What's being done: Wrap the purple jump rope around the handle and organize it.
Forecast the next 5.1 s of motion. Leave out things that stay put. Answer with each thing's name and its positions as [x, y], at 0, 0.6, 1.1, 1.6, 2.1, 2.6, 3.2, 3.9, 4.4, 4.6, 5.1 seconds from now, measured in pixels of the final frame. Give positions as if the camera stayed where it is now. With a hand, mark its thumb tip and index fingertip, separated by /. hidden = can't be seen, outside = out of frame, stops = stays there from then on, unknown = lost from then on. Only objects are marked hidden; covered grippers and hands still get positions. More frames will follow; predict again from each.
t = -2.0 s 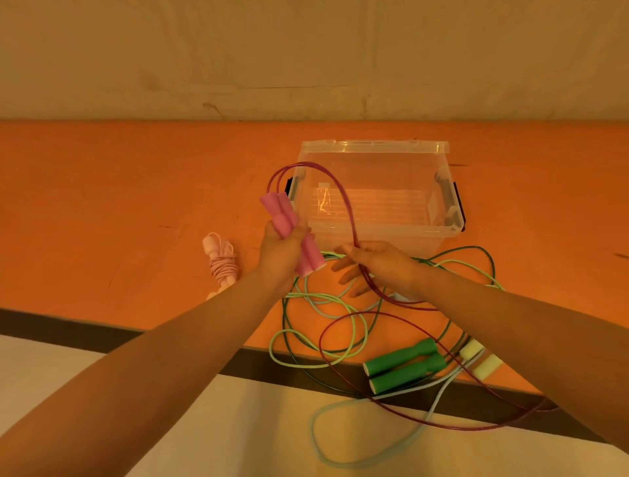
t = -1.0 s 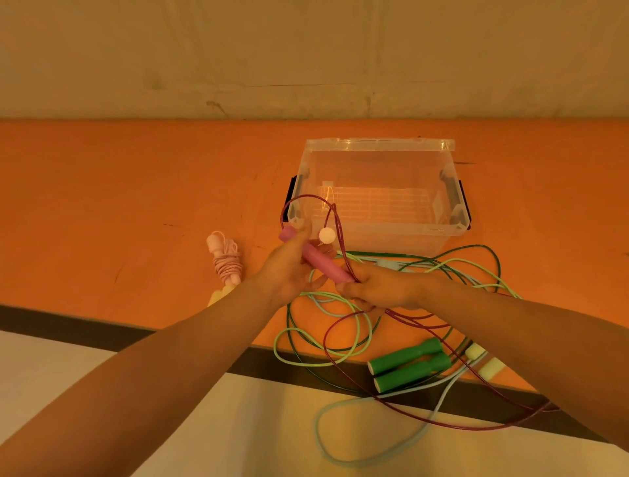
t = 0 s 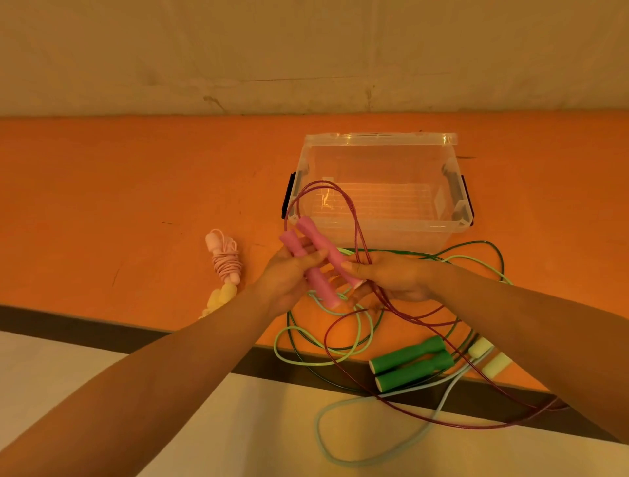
purple jump rope with pink handles: [320, 262] [329, 271] [339, 297] [348, 307] [304, 270] [315, 243] [311, 205] [329, 213] [337, 210] stops
left hand: [328, 252]/[326, 243] [318, 234]/[298, 229] [323, 309]/[324, 244] [319, 311]/[328, 292] [281, 285]/[286, 260] [293, 259]/[299, 237] [282, 223]/[294, 200] [317, 233]/[326, 211] [318, 232]/[341, 196] [314, 242]/[338, 184] [324, 220]/[329, 195]
right hand: [337, 267]/[329, 281] [343, 288]/[339, 294] [361, 312]/[350, 310] [366, 314]/[357, 308] [392, 256]/[400, 273] [411, 236]/[419, 251] [406, 196]/[405, 201] [316, 236]/[319, 169] [338, 220]/[345, 216] [335, 218]/[346, 216] [340, 215]/[343, 193]

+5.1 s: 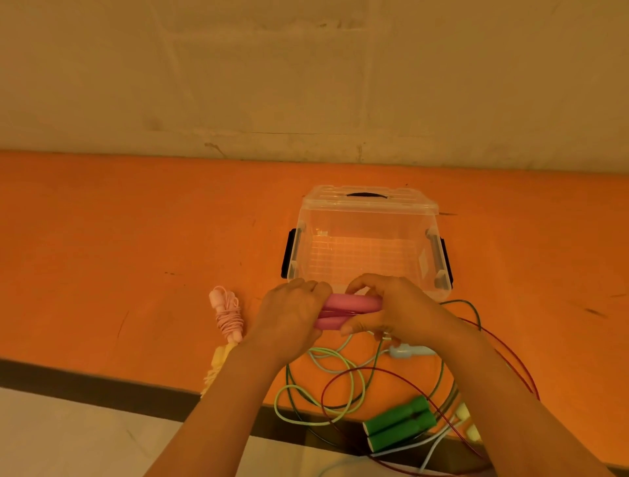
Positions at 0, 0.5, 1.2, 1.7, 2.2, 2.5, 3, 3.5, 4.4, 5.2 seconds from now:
purple jump rope with pink handles: [336, 311] [327, 299] [291, 259] [312, 285] [362, 316] [362, 317] [366, 321] [330, 281] [357, 328] [358, 318]
left hand: [325, 315]/[330, 292] [306, 320]/[306, 302] [275, 281]/[263, 273] [281, 286]/[284, 275] [321, 319]/[340, 298] [330, 324]/[346, 288] [345, 327]/[348, 296] [313, 296]/[307, 272] [322, 345]/[340, 319] [330, 312]/[344, 289]
right hand: [342, 335]/[342, 298] [375, 289]/[368, 289] [386, 280]/[376, 266] [384, 282]/[373, 277] [391, 270]/[383, 265] [387, 283]/[376, 279] [379, 291]/[365, 283] [383, 286]/[368, 270] [365, 309]/[363, 305] [396, 291]/[382, 290]

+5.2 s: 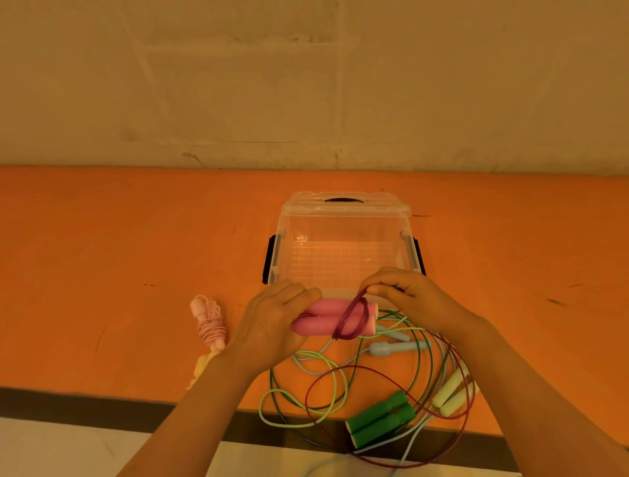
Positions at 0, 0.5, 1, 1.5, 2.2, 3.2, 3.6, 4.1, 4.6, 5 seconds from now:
purple jump rope with pink handles: [333, 318] [314, 279] [279, 261] [280, 276] [340, 321] [288, 258] [281, 258] [324, 315] [351, 337] [349, 335]
left hand: [307, 313]/[319, 290] [299, 294]/[294, 271] [267, 287]/[267, 280] [251, 301]/[252, 289] [314, 320]/[325, 298] [273, 284]/[272, 272] [262, 280]/[261, 277] [304, 314]/[313, 300] [328, 333]/[340, 315] [329, 331]/[341, 308]
right hand: [368, 290]/[356, 290] [366, 285]/[351, 286] [324, 313]/[308, 295] [329, 313]/[316, 305] [358, 287]/[340, 283] [363, 289]/[340, 264] [329, 307]/[318, 295] [333, 303]/[331, 303] [348, 312]/[356, 300] [364, 290]/[355, 284]

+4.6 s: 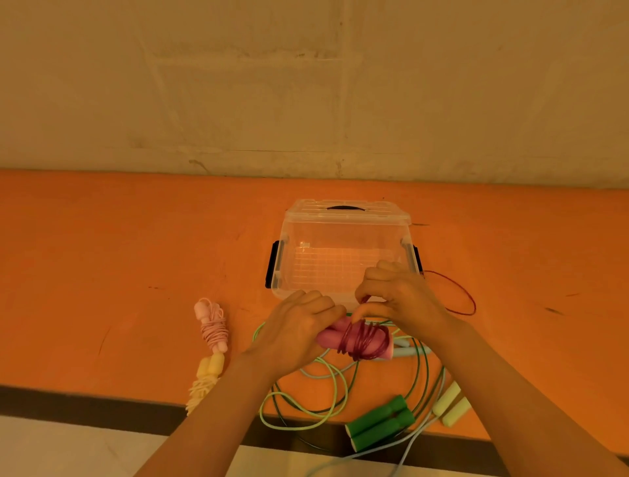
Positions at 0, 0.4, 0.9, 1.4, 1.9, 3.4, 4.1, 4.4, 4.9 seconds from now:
purple jump rope with pink handles: [353, 337] [351, 335] [338, 324] [340, 300] [344, 302] [275, 266] [260, 265] [293, 287] [368, 337]
left hand: [330, 333]/[342, 316] [332, 331]/[344, 309] [319, 321]/[325, 301] [321, 308]/[321, 288] [349, 328]/[327, 289] [287, 287]/[256, 283] [274, 280]/[241, 285] [292, 310]/[269, 292] [360, 374]/[345, 332]
right hand: [350, 312]/[358, 301] [366, 292]/[357, 287] [372, 286]/[366, 283] [365, 296]/[371, 305] [371, 300]/[377, 305] [378, 351]/[339, 299] [339, 324]/[339, 321] [350, 308]/[341, 306] [366, 290]/[362, 287]

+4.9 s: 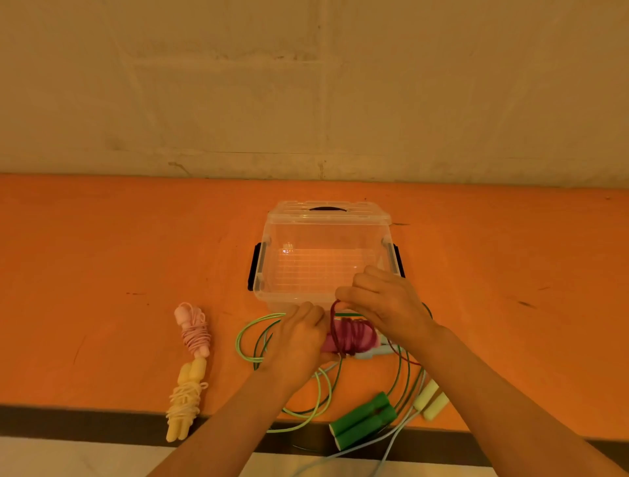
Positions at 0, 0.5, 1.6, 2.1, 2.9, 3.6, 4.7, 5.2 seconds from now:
purple jump rope with pink handles: [347, 335] [343, 324] [241, 257] [282, 284] [333, 331] [360, 340] [302, 286] [295, 279]
left hand: [341, 372]/[325, 332] [348, 348]/[326, 302] [257, 265]/[234, 279] [282, 321]/[262, 293] [320, 339]/[326, 295] [338, 350]/[347, 309] [302, 312]/[285, 269] [294, 306]/[274, 269]
right hand: [342, 289]/[339, 287] [359, 282]/[355, 277] [347, 313]/[322, 294] [333, 306]/[315, 306] [344, 297]/[335, 293] [354, 288]/[344, 286] [367, 307]/[343, 280] [365, 328]/[340, 292]

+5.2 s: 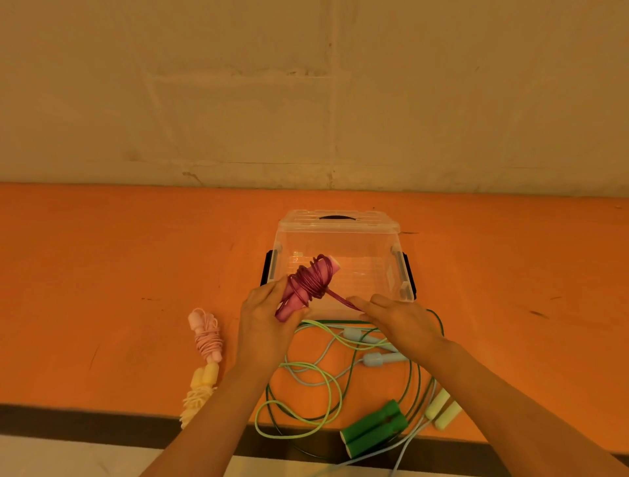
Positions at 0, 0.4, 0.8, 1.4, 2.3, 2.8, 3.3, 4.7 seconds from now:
purple jump rope with pink handles: [308, 284] [289, 278] [323, 308] [362, 338] [368, 335] [367, 329] [350, 320] [337, 312]
left hand: [307, 311]/[289, 274] [289, 304]/[270, 275] [311, 342]/[307, 304] [348, 347]/[353, 314] [340, 335]/[355, 309] [342, 338]/[351, 307] [332, 334]/[338, 299] [328, 331]/[329, 292]
right hand: [376, 334]/[352, 298] [338, 325]/[331, 317] [337, 312]/[335, 314] [349, 306]/[353, 302] [360, 307]/[359, 301] [355, 301]/[353, 281] [347, 353]/[334, 273] [342, 343]/[351, 296]

